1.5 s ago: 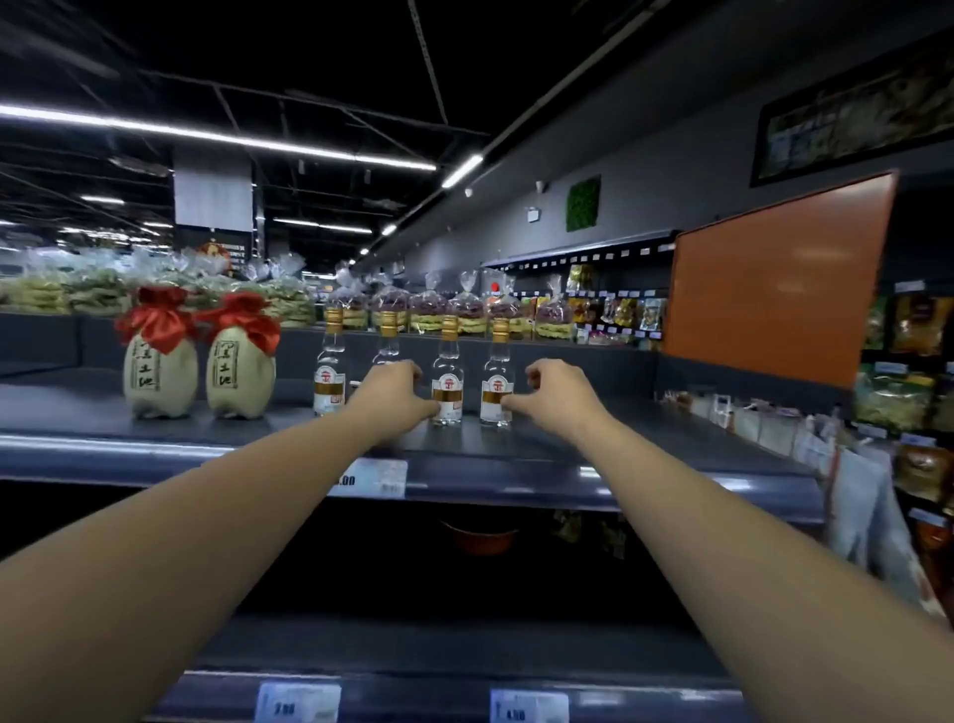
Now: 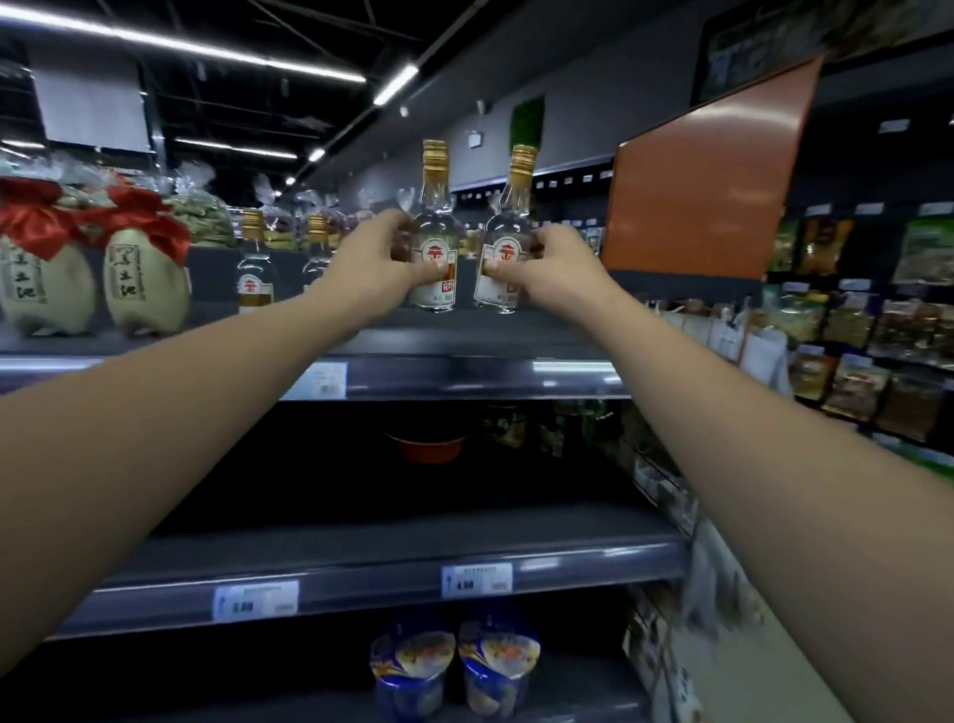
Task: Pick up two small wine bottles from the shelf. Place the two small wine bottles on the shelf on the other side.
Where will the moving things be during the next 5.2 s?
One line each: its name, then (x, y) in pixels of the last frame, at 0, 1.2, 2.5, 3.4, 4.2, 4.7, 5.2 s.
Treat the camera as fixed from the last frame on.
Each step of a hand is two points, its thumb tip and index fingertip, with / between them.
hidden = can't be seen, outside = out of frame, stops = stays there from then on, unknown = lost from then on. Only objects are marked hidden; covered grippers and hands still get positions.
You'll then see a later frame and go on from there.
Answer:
small clear gold-capped bottle: (434, 243) outside hidden hidden hidden hidden hidden
small clear gold-capped bottle: (507, 244) outside hidden hidden hidden hidden hidden
left hand: (448, 270)/(423, 233) outside unknown
right hand: (485, 268)/(497, 260) outside unknown

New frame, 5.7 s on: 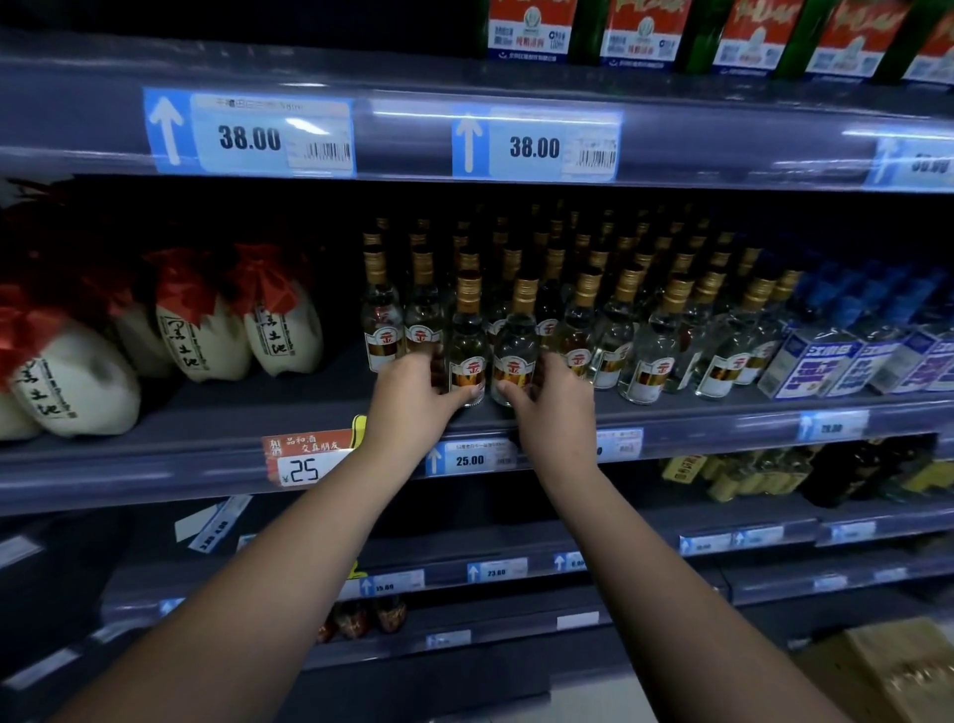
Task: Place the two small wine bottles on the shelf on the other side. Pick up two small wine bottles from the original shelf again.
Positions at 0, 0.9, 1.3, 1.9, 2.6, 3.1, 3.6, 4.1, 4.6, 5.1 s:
left hand: (478, 390)/(457, 364) (454, 413)/(431, 366) (365, 593)/(337, 508) unknown
right hand: (501, 380)/(527, 371) (510, 423)/(548, 369) (440, 554)/(468, 450) unknown

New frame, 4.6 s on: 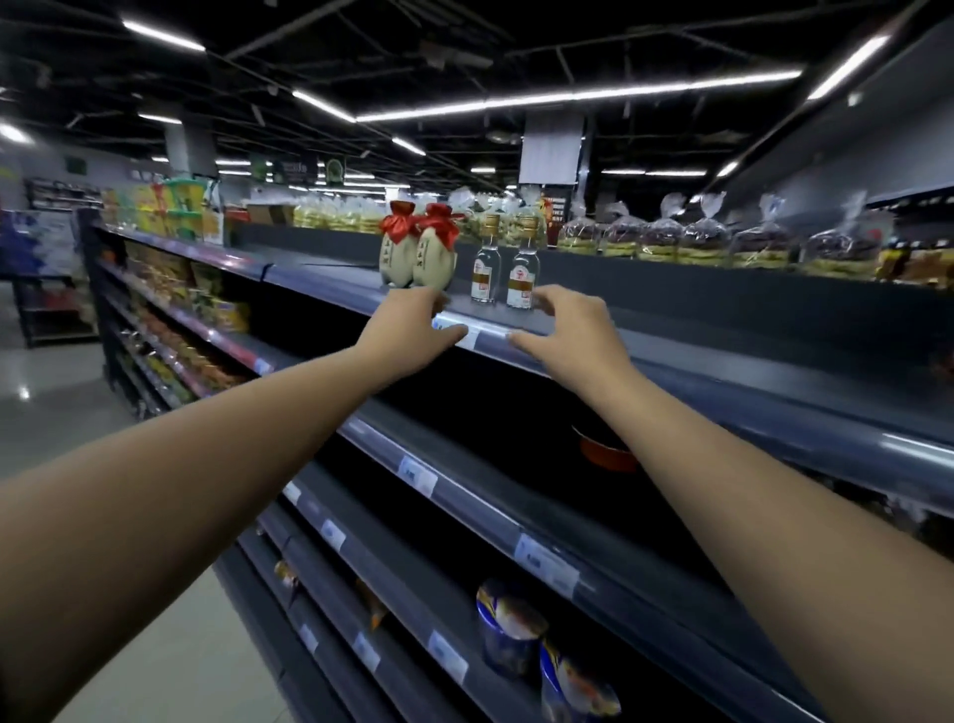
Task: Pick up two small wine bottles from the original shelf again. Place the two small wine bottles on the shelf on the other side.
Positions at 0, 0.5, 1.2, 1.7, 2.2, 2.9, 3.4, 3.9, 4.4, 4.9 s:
small clear gold-capped bottle: (486, 268) (486, 268) (483, 263) (483, 264) (474, 222) (575, 552) hidden hidden hidden hidden
small clear gold-capped bottle: (523, 273) (523, 273) (524, 269) (530, 270) (513, 224) (628, 700) hidden hidden hidden hidden
left hand: (465, 329)/(440, 307) (472, 278)/(460, 269) (487, 285)/(469, 286) (489, 288)/(478, 286) (476, 249)/(473, 249) (539, 655)/(560, 609) unknown
right hand: (505, 333)/(534, 289) (489, 272)/(524, 257) (501, 289)/(539, 291) (504, 290)/(541, 291) (491, 251)/(510, 253) outside unknown

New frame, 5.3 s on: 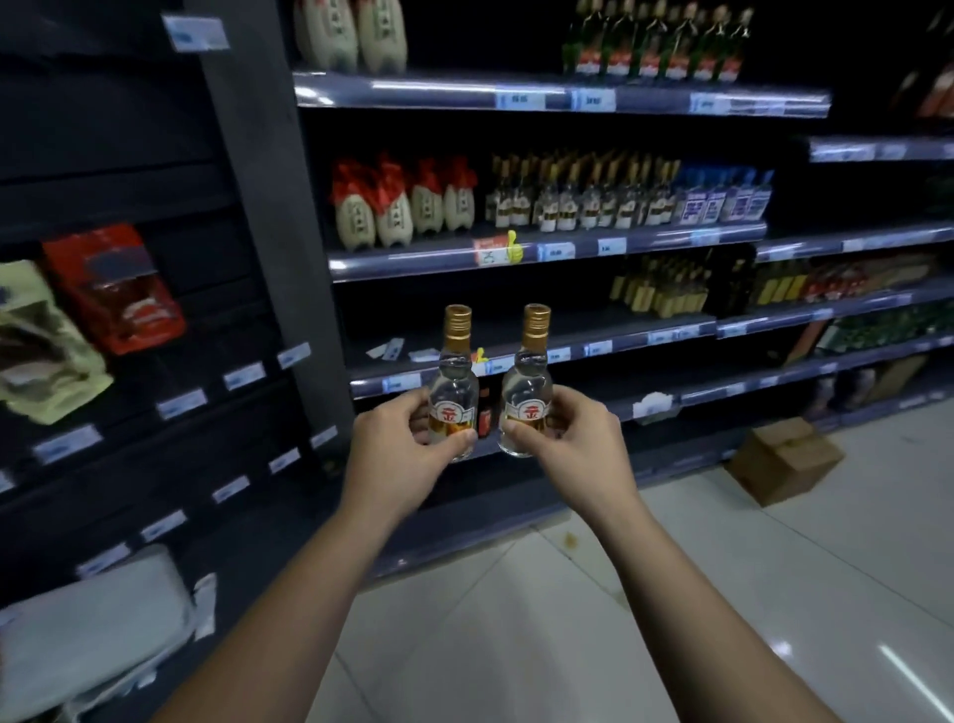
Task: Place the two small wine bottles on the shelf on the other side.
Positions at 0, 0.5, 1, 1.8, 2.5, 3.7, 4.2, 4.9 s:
small clear gold-capped bottle: (453, 391) (529, 245) (511, 189) (511, 197) (511, 200) (542, 190) hidden hidden
small clear gold-capped bottle: (526, 389) (571, 248) (545, 201) (531, 195) (533, 194) (560, 191) hidden hidden
left hand: (475, 437)/(454, 401) (540, 274)/(526, 260) (522, 215)/(509, 207) (517, 217)/(503, 210) (516, 221)/(501, 213) (492, 254)/(469, 238) (237, 533)/(143, 549) unknown
right hand: (506, 426)/(518, 400) (555, 278)/(558, 268) (531, 219)/(540, 217) (521, 218)/(530, 219) (524, 217)/(536, 216) (511, 255)/(506, 231) (286, 474)/(240, 427) unknown

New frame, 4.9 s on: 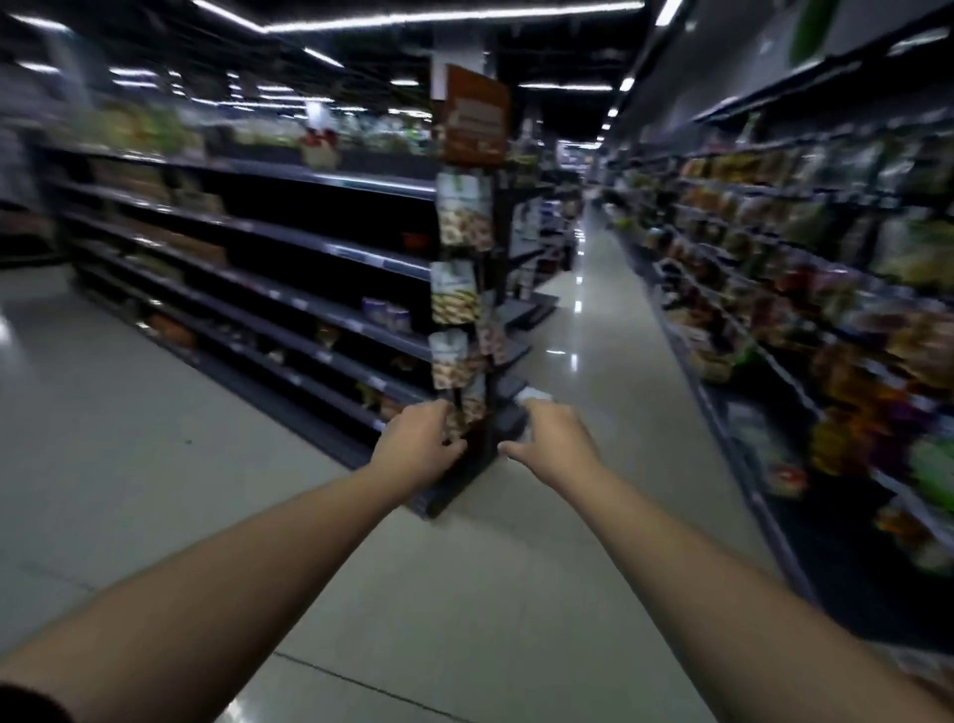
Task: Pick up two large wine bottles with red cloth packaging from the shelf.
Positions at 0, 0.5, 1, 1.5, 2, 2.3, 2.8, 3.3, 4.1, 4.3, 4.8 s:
cream wine bottle with red cloth top: (312, 151) (312, 151) (312, 151) (312, 151) (312, 151) (312, 151) (312, 150) (306, 143) (316, 158) (325, 185) (361, 258)
cream wine bottle with red cloth top: (328, 152) (328, 152) (328, 152) (328, 152) (328, 152) (328, 152) (327, 151) (320, 141) (328, 168) (329, 196) (348, 267)
left hand: (466, 444)/(452, 424) (337, 297)/(322, 282) (278, 257)/(268, 247) (276, 215)/(269, 207) (290, 168)/(286, 161) (298, 157)/(294, 152) (309, 159)/(310, 157) (302, 152)/(304, 149) (302, 169)/(311, 164) (306, 196)/(322, 190) (339, 269)/(365, 264)
right hand: (498, 448)/(520, 414) (355, 301)/(369, 280) (300, 257)/(312, 244) (287, 211)/(298, 201) (296, 160)/(304, 156) (310, 158)/(322, 157) (314, 160)/(329, 160) (305, 149)/(323, 150) (311, 181)/(328, 177) (314, 212)/(326, 206) (335, 282)/(348, 278)

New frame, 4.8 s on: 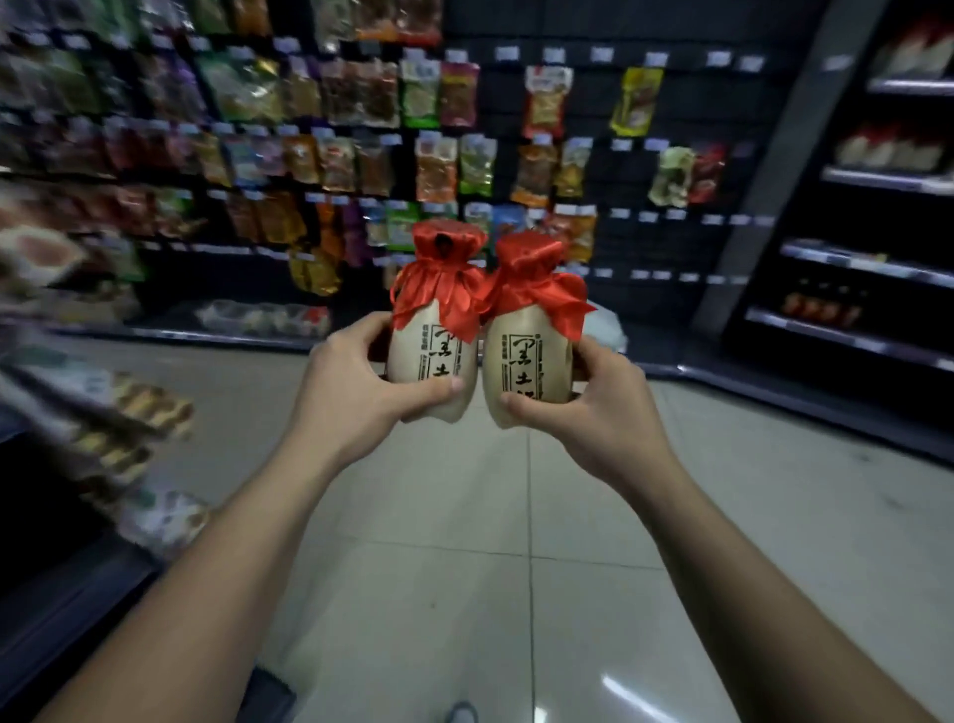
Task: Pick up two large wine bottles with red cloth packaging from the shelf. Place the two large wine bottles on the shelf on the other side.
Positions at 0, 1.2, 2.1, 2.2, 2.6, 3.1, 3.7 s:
cream wine bottle with red cloth top: (435, 325) (795, 173) (899, 148) (909, 145) (925, 140) (927, 140) (920, 148)
cream wine bottle with red cloth top: (529, 331) (837, 172) (934, 147) (944, 143) outside (953, 143) (946, 151)
left hand: (462, 387)/(429, 337) (798, 197)/(789, 179) (901, 165)/(894, 153) (911, 161)/(903, 150) (930, 153)/(918, 146) (934, 152)/(916, 147) (927, 160)/(908, 152)
right hand: (502, 403)/(526, 355) (813, 202)/(830, 190) (913, 168)/(929, 160) (923, 164)/(938, 156) (936, 162)/(951, 156) (936, 158)/(949, 155) (928, 165)/(938, 164)

